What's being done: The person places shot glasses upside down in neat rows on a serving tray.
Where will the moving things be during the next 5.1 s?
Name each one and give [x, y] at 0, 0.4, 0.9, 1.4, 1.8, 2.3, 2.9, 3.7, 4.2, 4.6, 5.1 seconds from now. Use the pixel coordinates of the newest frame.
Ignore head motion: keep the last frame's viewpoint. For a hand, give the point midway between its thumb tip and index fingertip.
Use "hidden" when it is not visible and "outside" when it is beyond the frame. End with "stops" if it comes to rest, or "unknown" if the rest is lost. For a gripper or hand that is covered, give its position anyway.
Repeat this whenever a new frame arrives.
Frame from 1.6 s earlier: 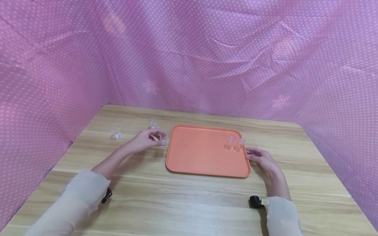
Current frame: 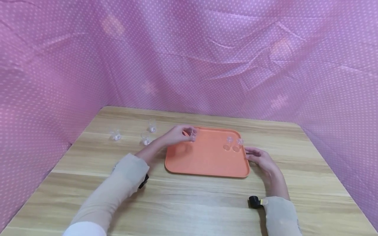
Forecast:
clear shot glass: [193, 135] [199, 135] [204, 135] [211, 136] [215, 138] [215, 138] [214, 138] [218, 141] stops
left hand: [193, 136] [199, 135] [205, 136] [210, 137] [212, 138] [212, 138] [212, 141] [217, 142] stops

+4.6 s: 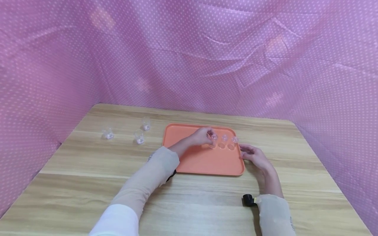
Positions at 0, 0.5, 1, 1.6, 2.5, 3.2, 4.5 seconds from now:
left hand: [211, 140] [212, 140] [205, 135] [167, 123] [135, 134] [138, 138] [143, 132]

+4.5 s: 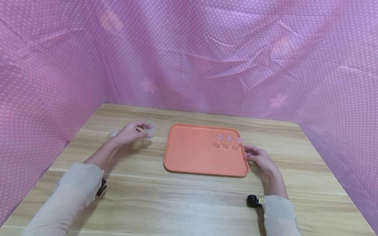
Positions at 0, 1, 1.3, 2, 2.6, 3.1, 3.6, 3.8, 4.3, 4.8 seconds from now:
clear shot glass: [149, 132] [165, 130] [172, 131] [185, 131] [195, 135] [200, 135] [203, 136] [205, 137] [205, 138] [207, 139]
left hand: [149, 131] [165, 130] [172, 130] [185, 132] [195, 136] [200, 137] [202, 136] [201, 136] [202, 137] [204, 139]

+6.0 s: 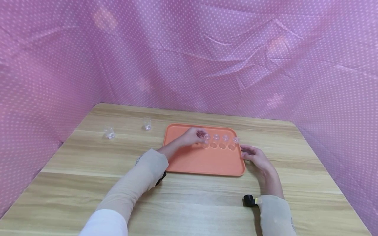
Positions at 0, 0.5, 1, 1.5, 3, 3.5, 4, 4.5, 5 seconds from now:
clear shot glass: [147, 125] [147, 125] [147, 125] [147, 125] [147, 125] [147, 125] [153, 124] [161, 123] [169, 125]
left hand: [205, 139] [197, 132] [161, 114] [145, 115] [146, 125] [146, 126] [153, 125] [162, 125] [168, 126]

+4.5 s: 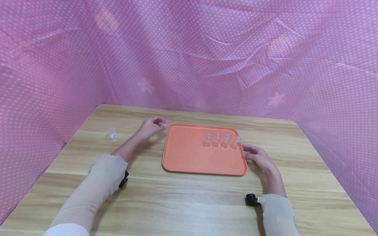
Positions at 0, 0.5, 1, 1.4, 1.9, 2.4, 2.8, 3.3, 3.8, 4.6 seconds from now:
clear shot glass: [163, 123] [171, 125] [179, 128] [184, 130] [189, 134] [191, 137] [195, 139] [197, 140] stops
left hand: [164, 125] [170, 126] [178, 129] [184, 131] [187, 133] [190, 134] [194, 135] [196, 136] stops

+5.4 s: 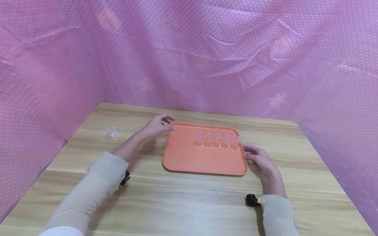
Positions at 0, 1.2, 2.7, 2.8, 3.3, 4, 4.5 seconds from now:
clear shot glass: [112, 132] [112, 132] [122, 131] [124, 130] [138, 128] [155, 129] [166, 129]
left hand: [172, 124] [106, 129] [119, 128] [122, 128] [135, 127] [153, 128] [165, 127]

